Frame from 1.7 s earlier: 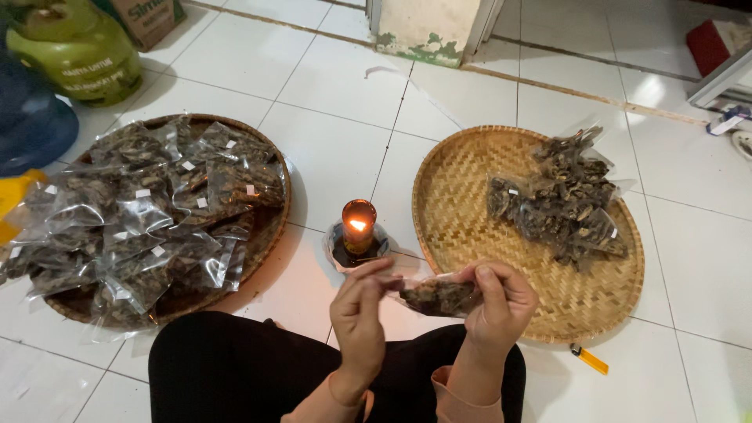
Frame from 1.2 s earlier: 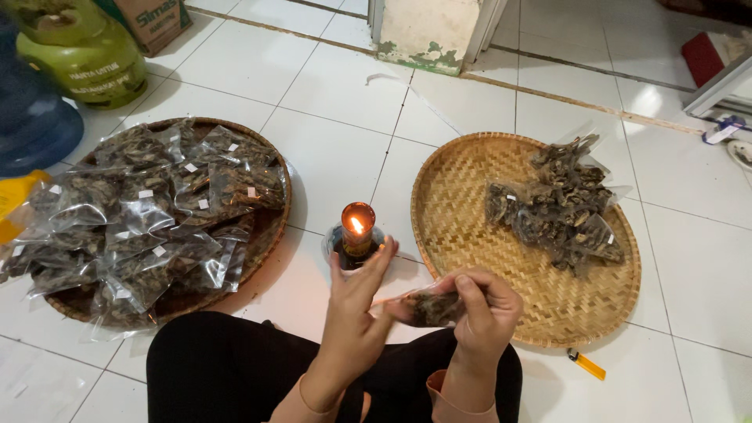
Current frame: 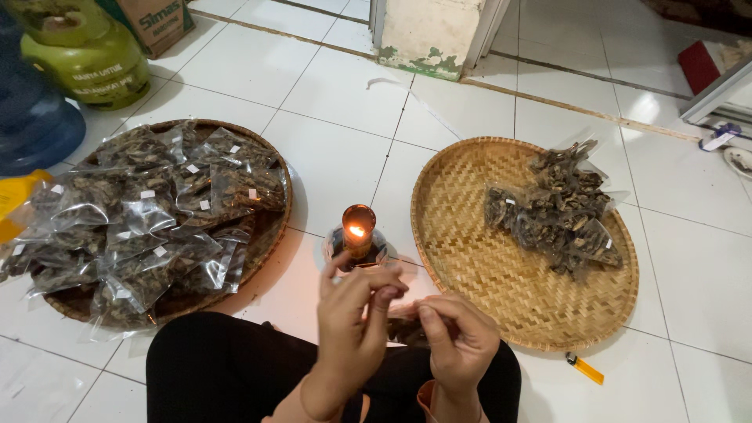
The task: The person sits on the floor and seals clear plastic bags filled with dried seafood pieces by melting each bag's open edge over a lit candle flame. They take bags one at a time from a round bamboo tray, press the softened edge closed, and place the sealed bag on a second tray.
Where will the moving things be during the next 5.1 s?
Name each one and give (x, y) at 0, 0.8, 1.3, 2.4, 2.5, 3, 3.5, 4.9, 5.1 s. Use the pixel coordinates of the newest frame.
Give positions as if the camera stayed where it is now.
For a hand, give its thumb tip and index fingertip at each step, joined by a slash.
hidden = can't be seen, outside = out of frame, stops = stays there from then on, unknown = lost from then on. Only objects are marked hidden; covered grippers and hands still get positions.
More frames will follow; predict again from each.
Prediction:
clear plastic bag of dried seafood: (405, 325) (300, 305) hidden hidden hidden hidden hidden hidden hidden
clear plastic bag of dried seafood: hidden hidden hidden (469, 281) (462, 299) (421, 354) (401, 365) (379, 363) (383, 378)
left hand: (400, 290)/(406, 277) (264, 284)/(288, 273) (134, 142)/(91, 153) (455, 317)/(442, 232) (459, 318)/(461, 253) (414, 331)/(422, 313) (371, 317)/(389, 316) (347, 323)/(357, 308) (349, 324)/(359, 303)
right hand: (426, 307)/(423, 305) (421, 269)/(416, 273) (542, 232)/(539, 234) (510, 247)/(503, 241) (505, 259)/(497, 252) (454, 317)/(456, 294) (446, 321)/(441, 321) (456, 351)/(480, 278) (451, 349)/(480, 271)

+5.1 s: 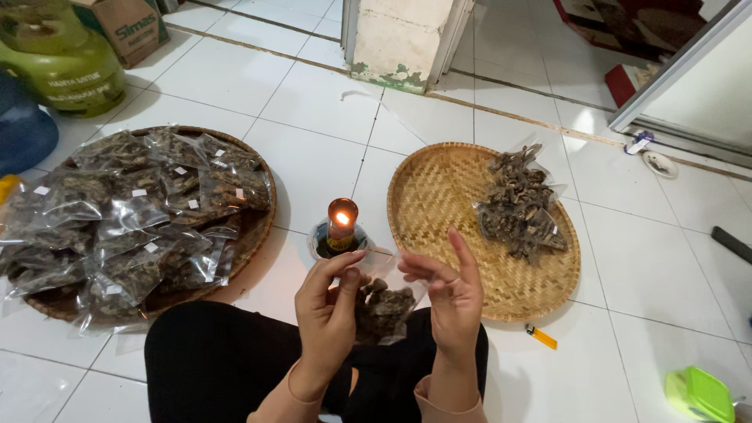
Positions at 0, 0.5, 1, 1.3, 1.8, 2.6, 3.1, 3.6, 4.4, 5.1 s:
clear plastic bag of dried seafood: (383, 309) (379, 312) (371, 304) (377, 303) (371, 314) (380, 303) (372, 299) (344, 267) (348, 270) (351, 292)
left hand: (354, 270)/(361, 253) (354, 273)/(362, 261) (355, 289)/(353, 264) (351, 305)/(357, 282) (344, 298)/(351, 285) (357, 290)/(366, 275) (354, 288)/(360, 250) (329, 258)/(327, 252) (343, 263)/(344, 249) (342, 269)/(344, 266)
right hand: (434, 281)/(452, 228) (433, 272)/(430, 263) (400, 282)/(400, 263) (407, 281)/(404, 265) (411, 294)/(420, 278) (415, 282)/(416, 277) (406, 277)/(405, 253) (370, 250)/(370, 247) (356, 251)/(357, 252) (362, 261)/(363, 252)

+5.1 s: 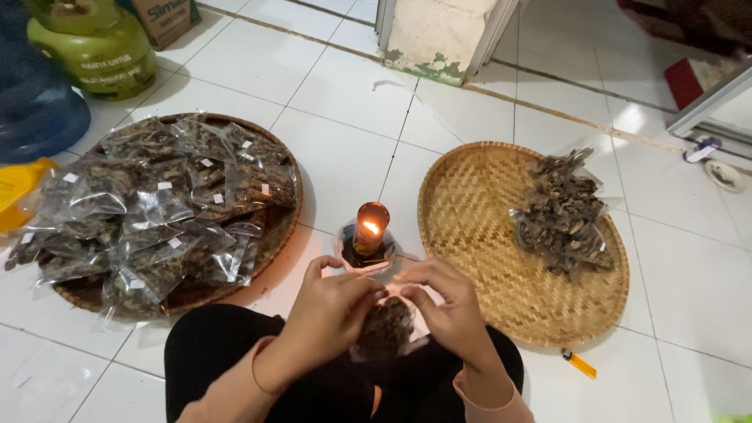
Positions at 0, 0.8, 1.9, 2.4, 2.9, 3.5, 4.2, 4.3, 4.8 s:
clear plastic bag of dried seafood: (385, 327) (385, 315) (398, 326) (378, 315) (375, 296) (367, 285) (367, 279) (368, 279) (371, 275)
left hand: (376, 298)/(379, 295) (355, 310)/(361, 306) (327, 308)/(329, 274) (367, 301)/(366, 297) (361, 264)/(361, 266) (349, 254)/(350, 258) (351, 247)/(352, 255) (352, 246)/(352, 254) (356, 242)/(355, 250)
right hand: (400, 291)/(401, 281) (427, 299)/(421, 298) (442, 302)/(431, 294) (391, 294)/(383, 290) (399, 248)/(389, 255) (372, 243)/(367, 247) (377, 240)/(372, 244) (378, 239)/(373, 242) (383, 235)/(379, 241)

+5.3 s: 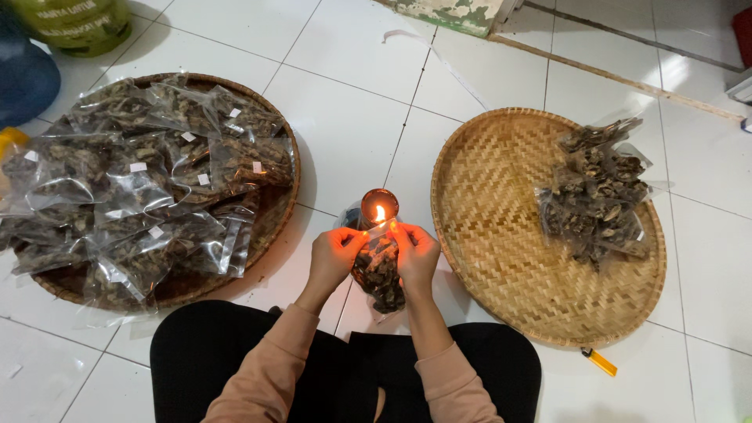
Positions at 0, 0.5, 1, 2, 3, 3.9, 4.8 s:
clear plastic bag of dried seafood: (380, 271) (384, 268) (388, 267) (377, 270) (381, 267) (392, 264) (397, 263)
left hand: (364, 234)/(364, 239) (366, 236)/(367, 239) (366, 234)/(369, 238) (349, 241)/(353, 243) (355, 237)/(358, 239) (367, 231)/(370, 234) (368, 233)/(373, 234)
right hand: (397, 225)/(393, 227) (400, 224)/(397, 225) (408, 222)/(406, 222) (395, 225)/(390, 227) (402, 221)/(399, 221) (416, 217)/(413, 220) (423, 216)/(419, 219)

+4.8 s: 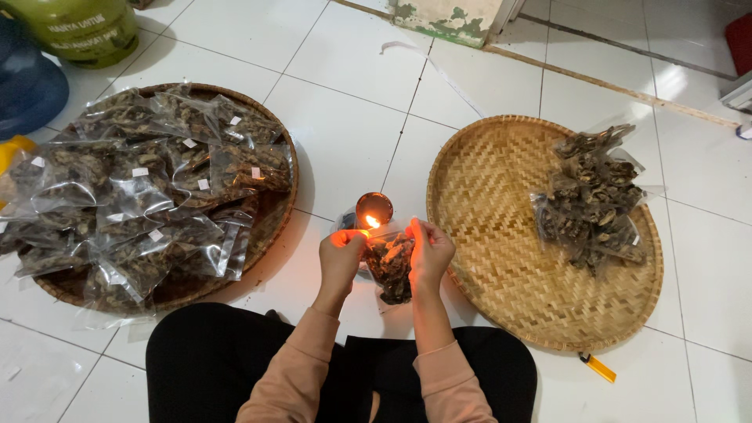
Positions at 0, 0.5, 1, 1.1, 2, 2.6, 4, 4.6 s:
clear plastic bag of dried seafood: (391, 266) (393, 265) (398, 263) (399, 263) (407, 262) (416, 259) (385, 265) (365, 273)
left hand: (362, 236)/(368, 237) (363, 236)/(368, 237) (365, 235)/(369, 237) (366, 235)/(369, 236) (371, 234)/(377, 234) (380, 232)/(384, 230) (345, 241)/(346, 240) (321, 258)/(324, 258)
right hand: (417, 220)/(413, 223) (419, 220)/(417, 223) (424, 219)/(422, 220) (425, 218)/(422, 220) (437, 219)/(434, 222) (448, 219)/(444, 223) (408, 218)/(407, 221) (385, 228)/(382, 233)

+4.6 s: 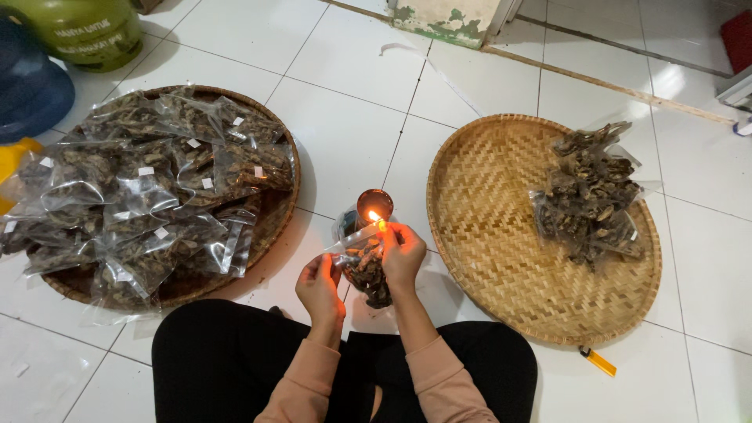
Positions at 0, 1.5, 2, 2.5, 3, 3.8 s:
clear plastic bag of dried seafood: (367, 268) (399, 257) (411, 256) (436, 273) (456, 332) (451, 339)
left hand: (323, 254)/(326, 253) (365, 226)/(369, 228) (376, 221)/(382, 222) (392, 256)/(395, 252) (439, 364)/(384, 282) (432, 339)/(427, 308)
right hand: (386, 224)/(382, 228) (429, 210)/(426, 213) (442, 211)/(438, 216) (471, 231)/(470, 230) (521, 301)/(515, 296) (495, 306)/(490, 301)

